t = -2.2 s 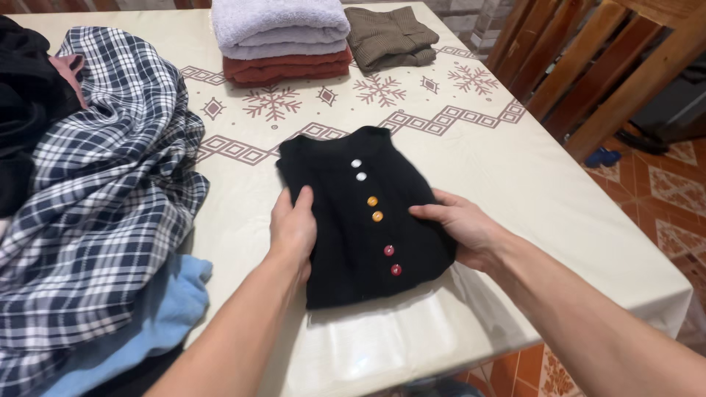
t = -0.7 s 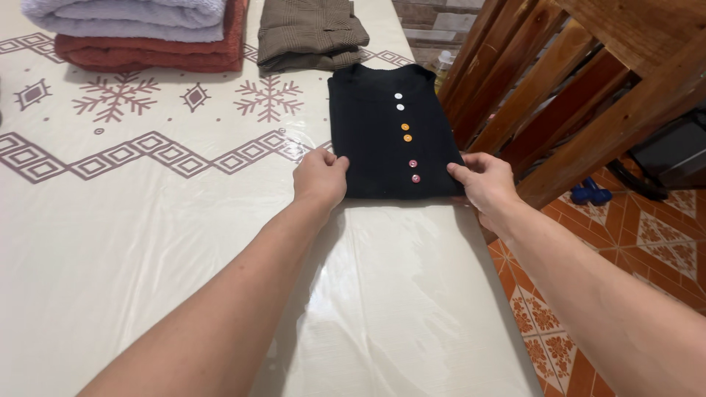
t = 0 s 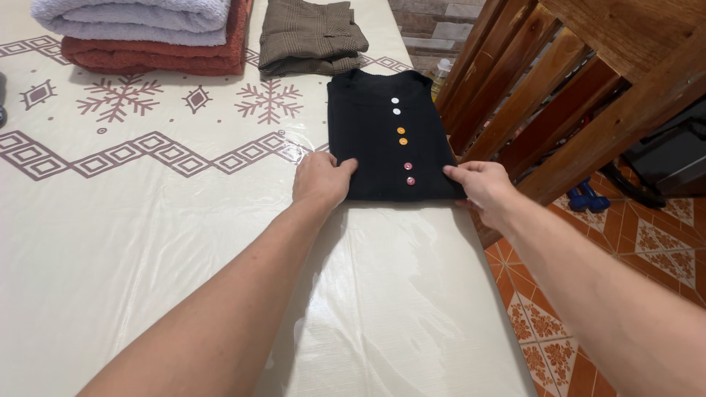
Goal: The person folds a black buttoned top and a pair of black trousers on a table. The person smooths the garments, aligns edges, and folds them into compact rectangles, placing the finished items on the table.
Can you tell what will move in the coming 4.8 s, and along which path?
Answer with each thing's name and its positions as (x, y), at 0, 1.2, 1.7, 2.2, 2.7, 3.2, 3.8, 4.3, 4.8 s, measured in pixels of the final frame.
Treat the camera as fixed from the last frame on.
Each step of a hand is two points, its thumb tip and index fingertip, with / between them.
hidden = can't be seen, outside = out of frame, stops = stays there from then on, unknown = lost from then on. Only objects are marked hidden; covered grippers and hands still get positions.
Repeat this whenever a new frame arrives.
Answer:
black top with colored buttons: (390, 140) (118, 282) (5, 265) outside (173, 271) (173, 270) (201, 273) (160, 289) (179, 283)
left hand: (352, 165)/(340, 184) (60, 146)/(120, 154) outside/(38, 144) outside outside outside outside (26, 346)/(48, 284) (46, 376)/(65, 290)
right hand: (448, 169)/(446, 179) (101, 105)/(142, 147) outside/(33, 124) (93, 65)/(108, 79) (441, 233)/(438, 232) (434, 246)/(460, 233) (456, 241)/(475, 229) (341, 298)/(344, 267) (411, 261)/(445, 262)

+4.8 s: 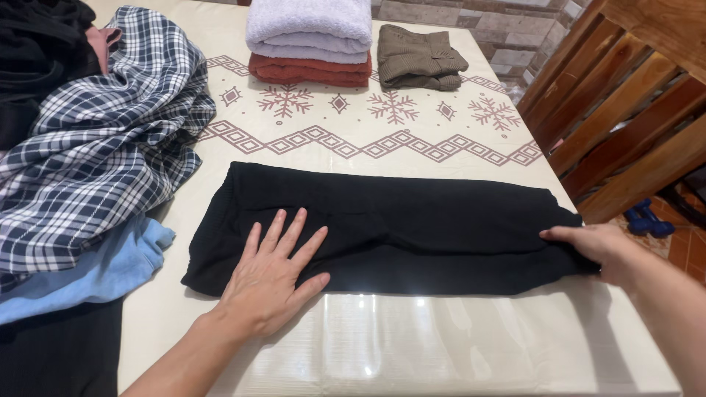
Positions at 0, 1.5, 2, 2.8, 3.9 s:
black top with colored buttons: (386, 232) (324, 208) (345, 235) (508, 179) (528, 141)
left hand: (328, 280)/(327, 226) (278, 180)/(307, 218) (285, 163)/(323, 165) (455, 132)/(449, 127) (484, 169)/(468, 154)
right hand: (544, 234)/(566, 239) (371, 193)/(365, 158) (369, 330)/(339, 308) (540, 177)/(532, 164) (551, 170)/(551, 156)

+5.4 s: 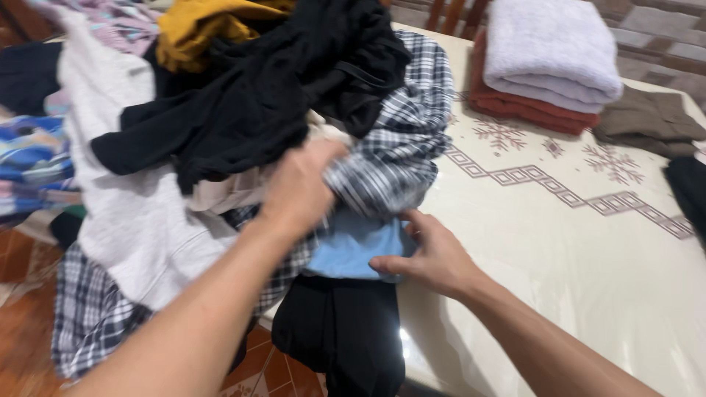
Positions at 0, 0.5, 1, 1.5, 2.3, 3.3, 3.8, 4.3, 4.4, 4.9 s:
black trousers with zipper: (342, 331) (342, 331) (342, 331) (340, 341) (533, 290) (511, 279) (489, 280) (574, 273) (563, 286) (652, 292)
navy and white plaid garment: (392, 154) (402, 157) (390, 138) (396, 161) (395, 148) (406, 137) (415, 153) (413, 148) (414, 149) (379, 163)
light blue garment: (355, 248) (410, 228) (458, 239) stops
left hand: (328, 176)/(346, 157) (357, 207)/(357, 156) (324, 167)/(331, 134) (340, 225)/(350, 154) (332, 195)/(342, 141) (329, 167)/(344, 132) (352, 206)/(373, 151) (352, 209)/(376, 150) (344, 207)/(371, 149) (514, 334)/(541, 243)
right hand: (383, 260)/(396, 216) (438, 182)/(447, 172) (360, 271)/(386, 211) (370, 272)/(380, 270) (630, 287)/(620, 278) outside/(695, 255) (676, 224)/(679, 206) (500, 304)/(484, 275) (570, 265)/(552, 241) outside

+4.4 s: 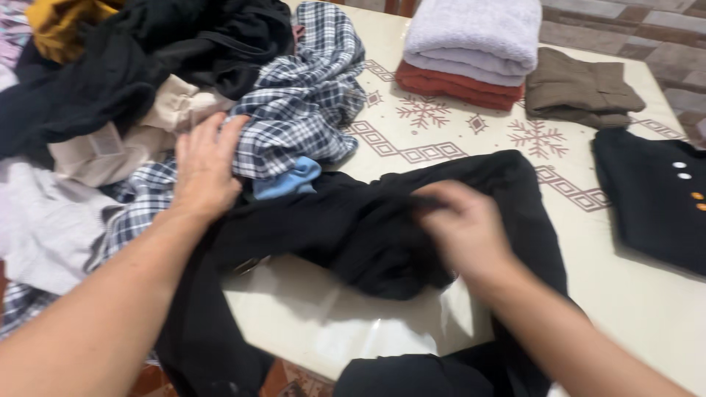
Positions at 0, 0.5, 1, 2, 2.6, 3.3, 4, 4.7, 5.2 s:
black trousers with zipper: (386, 237) (529, 245) (539, 310) (530, 276) (512, 292) (515, 334) (464, 290) (455, 268) (445, 264)
navy and white plaid garment: (296, 116) (258, 132) stops
left hand: (229, 179)/(243, 118) (377, 290)/(399, 201) (466, 231)/(488, 236) (417, 192)/(421, 191) (379, 191)/(382, 171) (465, 199)/(457, 204) (354, 182)/(357, 171) (346, 152)/(363, 136) (432, 123)/(428, 114)
right hand: (425, 220)/(410, 198) outside/(675, 145) (590, 228)/(559, 226) (642, 278)/(630, 263) outside/(685, 202) (692, 277)/(675, 270) (508, 208)/(519, 174) (600, 157)/(585, 132) (469, 129)/(449, 118)

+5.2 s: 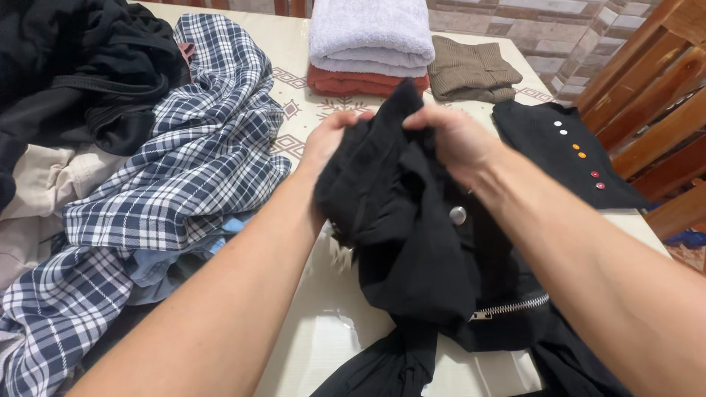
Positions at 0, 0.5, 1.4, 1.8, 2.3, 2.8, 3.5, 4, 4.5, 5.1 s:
black trousers with zipper: (436, 259) (457, 259) (406, 313) (412, 293) (419, 276) (427, 290) (429, 291) (437, 254) (384, 231) (407, 221)
left hand: (370, 121)/(364, 112) (339, 112)/(326, 109) (322, 209)/(315, 187) (319, 257)/(292, 214) (311, 261)/(292, 248) (313, 164)/(329, 171) (297, 165)/(313, 158) (359, 175)/(362, 137) (232, 147)/(232, 151) (220, 138)/(240, 160)
right hand: (412, 122)/(388, 114) (452, 133)/(408, 125) (345, 204)/(336, 182) (347, 170)/(348, 120) (372, 100)/(389, 89) (321, 224)/(347, 169) (314, 213)/(323, 160) (413, 115)/(390, 87) (438, 284)/(476, 227) (487, 289)/(505, 255)

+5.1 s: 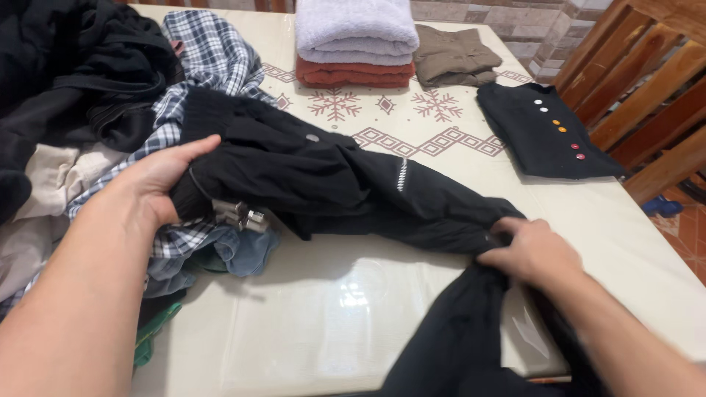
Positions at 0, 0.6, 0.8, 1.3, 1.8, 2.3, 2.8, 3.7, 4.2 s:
black trousers with zipper: (403, 204) (416, 164) (418, 188) (406, 186) (424, 143) (425, 193) (412, 183) (414, 161) (405, 189)
left hand: (215, 136)/(236, 157) (251, 167)/(245, 163) (244, 175)/(222, 164) (218, 164)/(188, 155) (214, 164)/(189, 150) (343, 211)/(335, 167) (265, 165)/(268, 154) (322, 171)/(288, 152) (327, 169)/(302, 179)
right hand: (484, 262)/(498, 229) (537, 194)/(522, 160) (498, 264)/(523, 203) (556, 247)/(574, 203) (666, 134)/(666, 109) (602, 269)/(619, 233) outside (592, 209)/(596, 205) (582, 260)/(580, 227)

